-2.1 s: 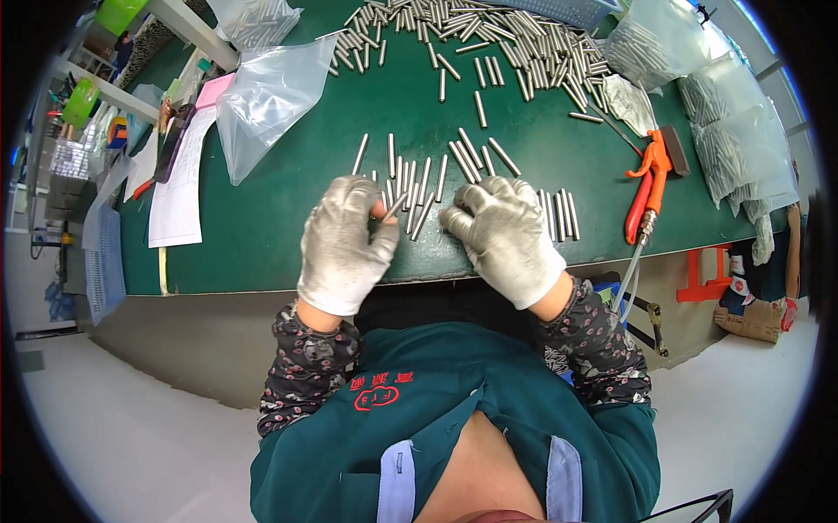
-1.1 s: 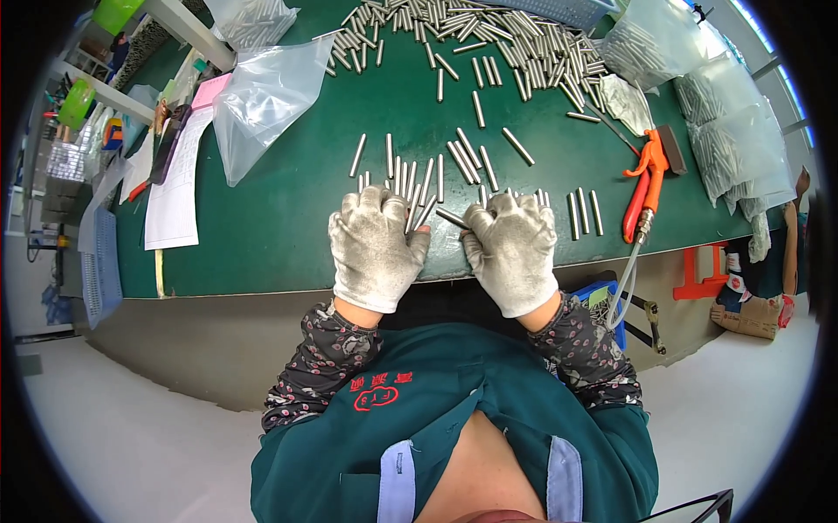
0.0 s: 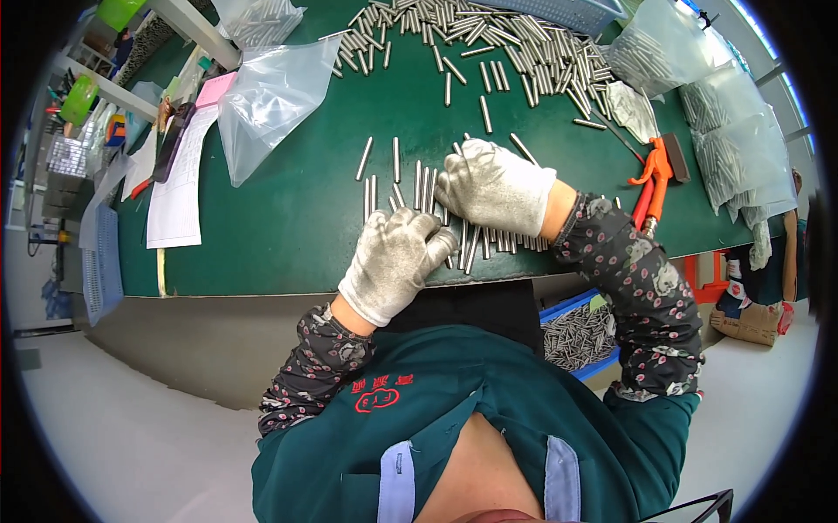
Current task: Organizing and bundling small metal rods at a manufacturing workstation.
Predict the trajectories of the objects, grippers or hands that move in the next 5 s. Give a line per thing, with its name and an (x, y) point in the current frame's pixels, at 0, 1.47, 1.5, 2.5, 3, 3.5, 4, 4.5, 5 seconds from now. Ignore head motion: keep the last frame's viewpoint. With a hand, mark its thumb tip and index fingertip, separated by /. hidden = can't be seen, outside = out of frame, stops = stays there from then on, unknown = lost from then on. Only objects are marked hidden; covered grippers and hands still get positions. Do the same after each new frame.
row of metal rods: (498, 241) (504, 224) (507, 224) (515, 227) (499, 238) (510, 238) stops
small metal rod: (525, 150) (525, 150) (525, 150) (525, 150) (525, 150) (518, 148) (584, 185) (579, 223) hidden
small bunch of metal rods: (461, 146) (461, 146) (461, 146) (461, 146) (461, 146) (461, 146) (473, 174) (459, 163) (453, 150)
left hand: (433, 251)/(444, 242) (463, 276)/(457, 197) (463, 274)/(457, 197) (467, 273)/(479, 201) (477, 271)/(483, 207) (460, 236)/(462, 180) (459, 173)/(474, 159) (440, 164)/(437, 158) (438, 155)/(435, 144)
right hand: (460, 196)/(461, 184) (549, 265)/(557, 189) (548, 268)/(557, 190) (558, 242)/(569, 196) (508, 275)/(523, 209) (513, 173)/(522, 145) (599, 197)/(598, 194) (594, 237)/(598, 221) (533, 199)/(534, 179)

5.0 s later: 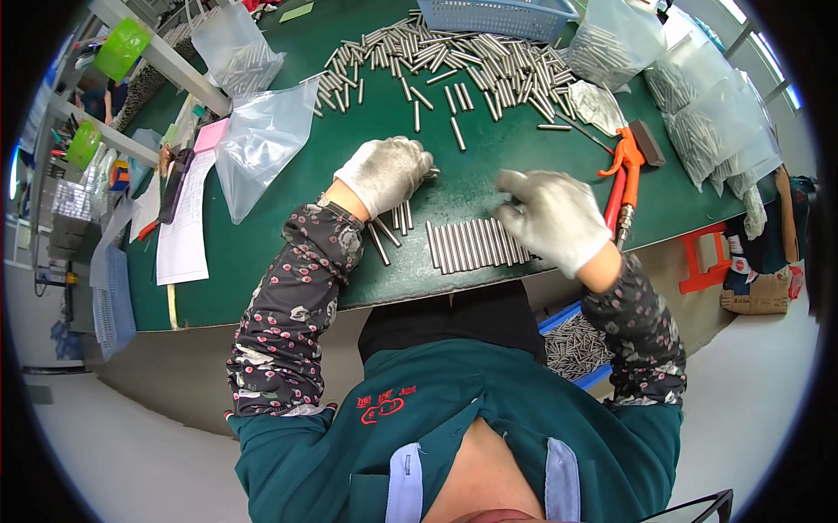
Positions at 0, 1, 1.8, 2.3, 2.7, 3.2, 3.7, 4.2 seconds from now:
small metal rod: (377, 185) (377, 185) (377, 185) (376, 184) (373, 166) (365, 152) stops
small metal rod: hidden hidden (415, 202) (415, 202) (426, 201) (404, 199) (432, 218) (429, 205)
left hand: (418, 178)/(414, 168) (417, 246)/(409, 213) (432, 288)/(423, 226) (391, 272)/(399, 221) (397, 230)/(427, 202) (391, 243)/(400, 223) (399, 285)/(384, 211) (387, 268)/(368, 213)
right hand: (506, 206)/(506, 187) (596, 228)/(594, 219) (545, 268)/(533, 208) (548, 260)/(546, 206) (550, 254)/(547, 209) (552, 251)/(549, 208) (530, 219)/(522, 196) (445, 194)/(437, 190)

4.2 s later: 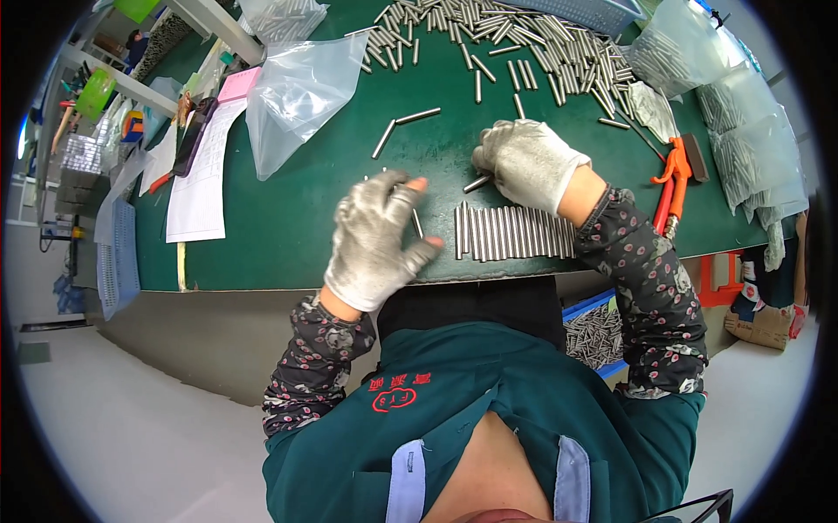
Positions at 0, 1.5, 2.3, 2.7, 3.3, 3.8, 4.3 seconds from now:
left hand: (429, 245)/(416, 183) (421, 271)/(416, 213) (422, 208)/(418, 181) (376, 217)/(385, 207) (438, 268)/(438, 213) (422, 291)/(402, 211) (449, 291)/(438, 210)
right hand: (497, 174)/(489, 168) (450, 251)/(450, 195) (584, 256)/(590, 225) (590, 265)/(593, 239) (490, 269)/(495, 208) (460, 275)/(459, 201) (473, 273)/(478, 201)

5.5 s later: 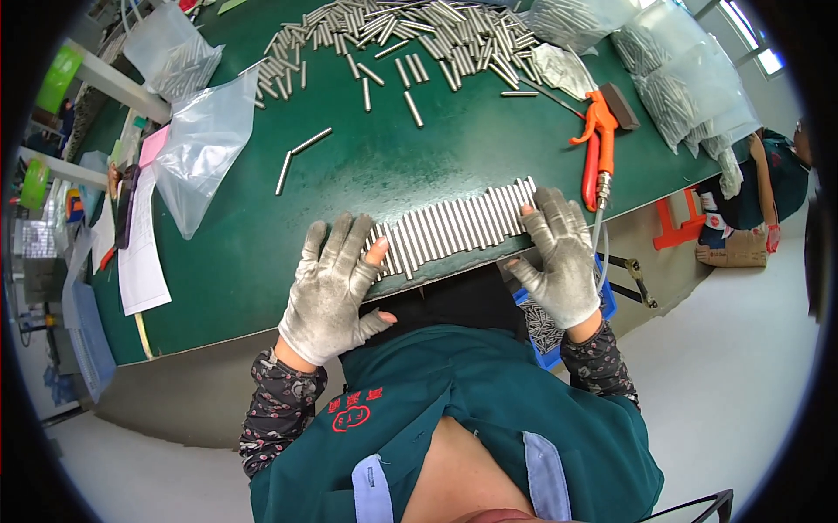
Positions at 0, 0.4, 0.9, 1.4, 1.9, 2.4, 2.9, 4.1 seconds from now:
left hand: (406, 327)/(393, 241) (420, 317)/(406, 228) (493, 313)/(511, 242) (512, 304)/(534, 239) (475, 325)/(498, 258) (489, 327)/(533, 268) (426, 330)/(435, 270) (439, 304)/(451, 235)
right hand: (509, 268)/(526, 208) (517, 259)/(541, 203) (530, 270)/(548, 226) (528, 273)/(545, 222) (530, 275)/(547, 222) (534, 272)/(547, 221) (531, 267)/(547, 219) (507, 285)/(516, 228)

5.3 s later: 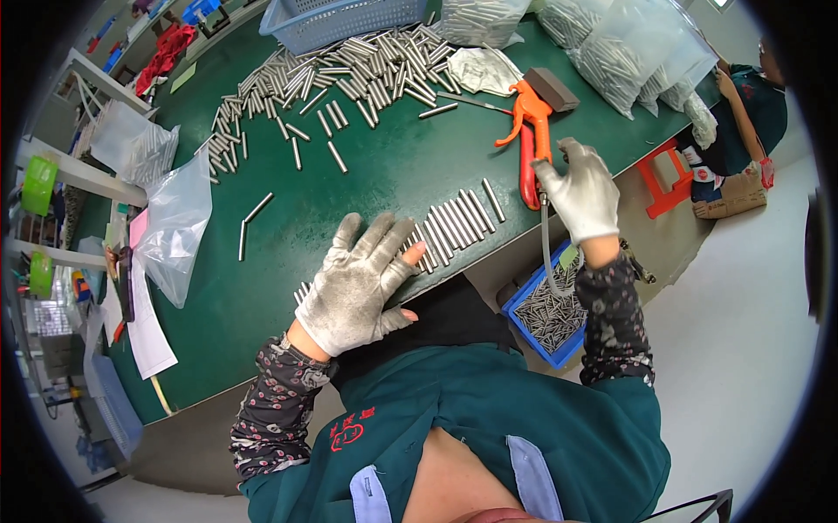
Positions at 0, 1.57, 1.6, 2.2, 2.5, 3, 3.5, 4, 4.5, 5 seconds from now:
orange air blow gun: (530, 109) (619, 271) (617, 271) (569, 320) (569, 320) (550, 334) (556, 328) (549, 340) (526, 347) (522, 334)
row of metal rods: (414, 245) (438, 238) (436, 239) (424, 252) (422, 253) (424, 253) (420, 255) (421, 256) (397, 260) (395, 261)
left hand: (412, 320)/(420, 244) (488, 197)/(510, 188) (487, 199)/(507, 189) (449, 211)/(481, 206) (453, 212)/(483, 206) (455, 210)/(483, 206) (457, 212)/(484, 205) (451, 214)/(486, 205) (408, 255)/(430, 198) (392, 287)/(408, 222)
right hand: (534, 168)/(559, 155) (593, 310)/(576, 282) (590, 311)/(574, 283) (551, 351)/(555, 339) (555, 347)/(559, 333) (544, 357)/(544, 344) (536, 363)/(538, 347) (539, 366)/(540, 348) (519, 370)/(519, 354) (515, 363)/(516, 350)

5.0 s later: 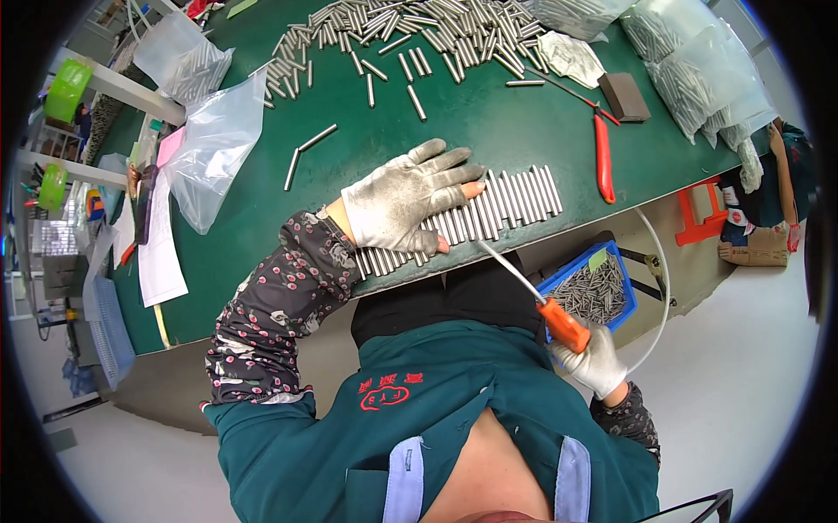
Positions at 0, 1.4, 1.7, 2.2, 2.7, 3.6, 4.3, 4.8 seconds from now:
orange air blow gun: (563, 324) (534, 324) (530, 335) (555, 328) (556, 326) (590, 314) (586, 320) (583, 323)
row of metal rods: (458, 222) hidden (437, 220) (444, 218) (456, 217) (473, 215) (484, 216) (494, 211)
right hand: (546, 353)/(549, 339) (527, 349)/(529, 333) (530, 349)/(529, 333) (543, 355)/(540, 330) (546, 351)/(542, 325) (571, 339)/(568, 318) (571, 340)/(570, 322) (571, 344)/(570, 326)

